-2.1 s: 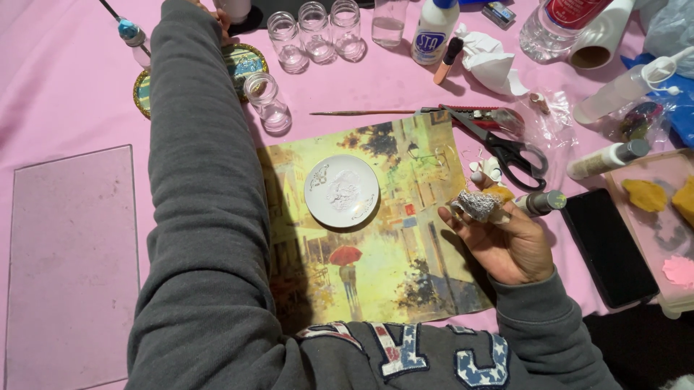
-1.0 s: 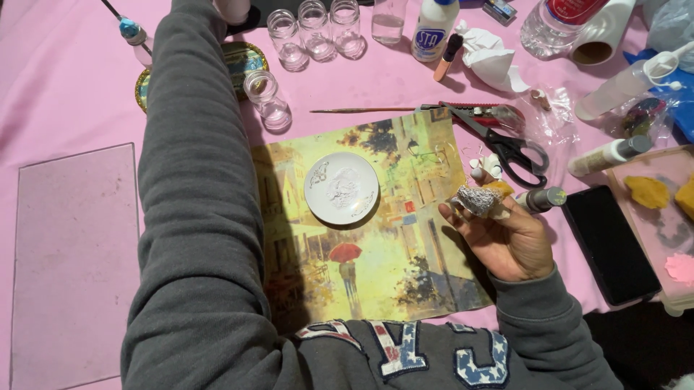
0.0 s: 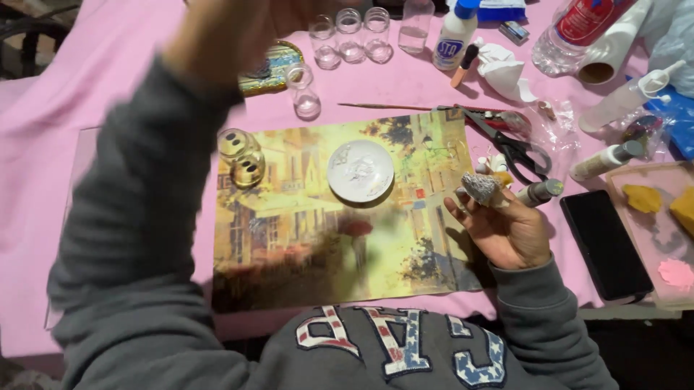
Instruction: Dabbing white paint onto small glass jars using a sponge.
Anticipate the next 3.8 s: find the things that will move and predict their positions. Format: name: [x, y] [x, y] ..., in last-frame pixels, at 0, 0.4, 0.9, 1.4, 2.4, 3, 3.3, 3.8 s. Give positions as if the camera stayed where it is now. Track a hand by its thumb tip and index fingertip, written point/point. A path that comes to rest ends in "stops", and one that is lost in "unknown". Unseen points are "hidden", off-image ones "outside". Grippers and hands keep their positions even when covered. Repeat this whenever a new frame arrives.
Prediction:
yellow sponge with white paint: [486, 186] [444, 179] [412, 143] [406, 155] [404, 153] [401, 154] [399, 156] [383, 162]
small glass jar with dark blue dots: [241, 157] [241, 157] [241, 157] [241, 157] [247, 171] [244, 170] [260, 154] [323, 175]
left hand: outside [324, 190]/[324, 167] [289, 186]/[311, 157] [218, 176]/[222, 141] [241, 154]/[238, 154] [218, 127]/[244, 149] [227, 165]/[265, 150] [252, 179]/[308, 165]
right hand: [492, 192]/[479, 167] [455, 181]/[444, 157] [420, 149]/[414, 129] [417, 160]/[408, 136] [418, 159]/[408, 135] [413, 157]/[405, 136] [411, 159]/[400, 140] [390, 160]/[381, 136]

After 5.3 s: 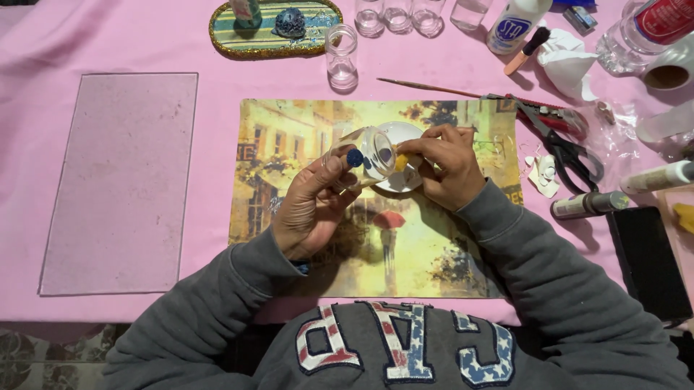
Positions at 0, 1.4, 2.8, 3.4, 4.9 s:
yellow sponge with white paint: [402, 160] [399, 159] [404, 154] [407, 173] [434, 129]
small glass jar with dark blue dots: [362, 158] [354, 182] [358, 195] [357, 194] [373, 203]
left hand: [336, 162]/[350, 149] [335, 160]/[329, 173] [379, 214]/[355, 222] [376, 214]/[350, 223] [390, 218]/[368, 229]
right hand: [410, 154]/[402, 148] [408, 154]/[401, 148] [415, 185]/[410, 133] [413, 191]/[407, 158] [428, 156]/[432, 131]

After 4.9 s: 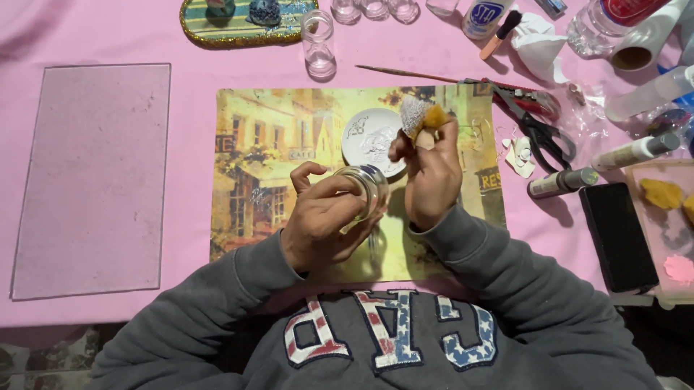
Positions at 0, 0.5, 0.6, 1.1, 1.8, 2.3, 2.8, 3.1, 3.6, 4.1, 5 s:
yellow sponge with white paint: [421, 117] [404, 127] [417, 122] [426, 118] [471, 170] [419, 161] [472, 157] [427, 183] [407, 177] [389, 139] [403, 129]
small glass jar with dark blue dots: [363, 193] [370, 206] [378, 205] [393, 184] [378, 162] [378, 169] [378, 173] [376, 174] [362, 167] [345, 143] [337, 134]
left hand: [380, 207]/[359, 218] [393, 226]/[376, 229] [395, 231]/[380, 231] [414, 264]/[395, 219] [355, 243]/[375, 147] [371, 272]/[383, 163] [290, 227]/[366, 153] [275, 191]/[377, 160] [263, 166]/[357, 149] [246, 154]/[347, 123] [247, 157]/[336, 115]
right hand: [415, 145]/[419, 120] [415, 136]/[408, 128] [412, 140]/[418, 116] [430, 138]/[423, 118] [466, 187]/[493, 168] [430, 170]/[430, 154] [478, 171]/[492, 151] [449, 184]/[420, 165] [426, 195]/[412, 170] [392, 148]/[390, 131] [417, 129]/[405, 120]

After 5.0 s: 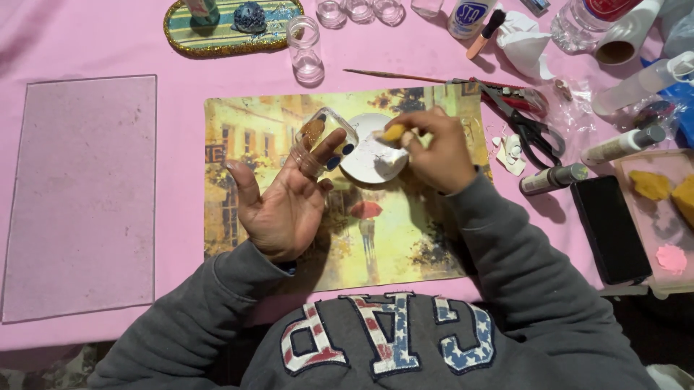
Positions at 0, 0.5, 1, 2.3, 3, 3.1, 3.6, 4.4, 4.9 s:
yellow sponge with white paint: [390, 133] [403, 121] [370, 163] [365, 179] [363, 170] [362, 173] [361, 174] [349, 170] [348, 168]
small glass jar with dark blue dots: [324, 141] [342, 144] [335, 156] [344, 163] [343, 169] [342, 169] [337, 167] stops
left hand: [233, 167]/[322, 122] [222, 160]/[337, 135] [223, 155]/[326, 136] [272, 226]/[349, 150] [299, 234]/[355, 160] [300, 235]/[354, 155] [309, 234]/[358, 163] [318, 233]/[359, 166] [325, 234]/[349, 198]
right hand: [404, 133]/[392, 124] [425, 137]/[409, 109] [401, 161]/[377, 155] [393, 171]/[364, 173] [397, 171]/[369, 165] [383, 165]/[359, 165] [389, 169]/[363, 167] [375, 178]/[353, 172] [373, 181]/[352, 175]

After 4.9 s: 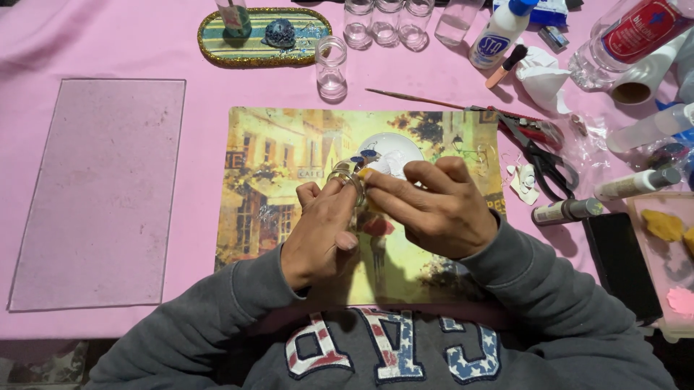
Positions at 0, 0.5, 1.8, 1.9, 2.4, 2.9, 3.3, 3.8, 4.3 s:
yellow sponge with white paint: [369, 182] [403, 165] [419, 199] [398, 203] [394, 207] [394, 207] [390, 211] [386, 208] [403, 196]
small glass jar with dark blue dots: [356, 175] [364, 177] [379, 203] [374, 205] [380, 213] [381, 216] [379, 218] [377, 213] [381, 220]
left hand: [346, 243]/[365, 211] [339, 243]/[380, 185] [327, 299]/[376, 213] [326, 304]/[383, 202] [329, 309]/[379, 219] [327, 309]/[377, 228] [333, 306]/[371, 232] [339, 296]/[371, 227] [336, 306]/[355, 242]
right hand: [393, 196]/[372, 189] [410, 168]/[405, 159] [443, 194]/[422, 192] [418, 198]/[396, 200] [425, 200]/[393, 205] [413, 200]/[395, 203] [401, 204]/[392, 207] [401, 202]/[392, 201] [425, 186]/[401, 192]

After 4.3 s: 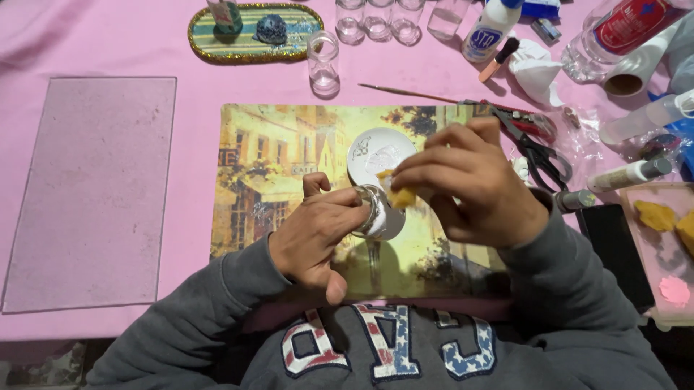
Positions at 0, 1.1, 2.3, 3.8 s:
yellow sponge with white paint: [398, 190] [384, 205] [407, 200] [415, 207]
small glass jar with dark blue dots: [376, 213] [377, 228] [376, 227] [367, 209]
left hand: [332, 301]/[350, 236] [313, 292]/[350, 244] [261, 232]/[372, 230] [254, 171]/[372, 199]
right hand: [421, 179]/[396, 186] [403, 190]/[381, 202] [431, 195]/[421, 187] [441, 215]/[440, 200]

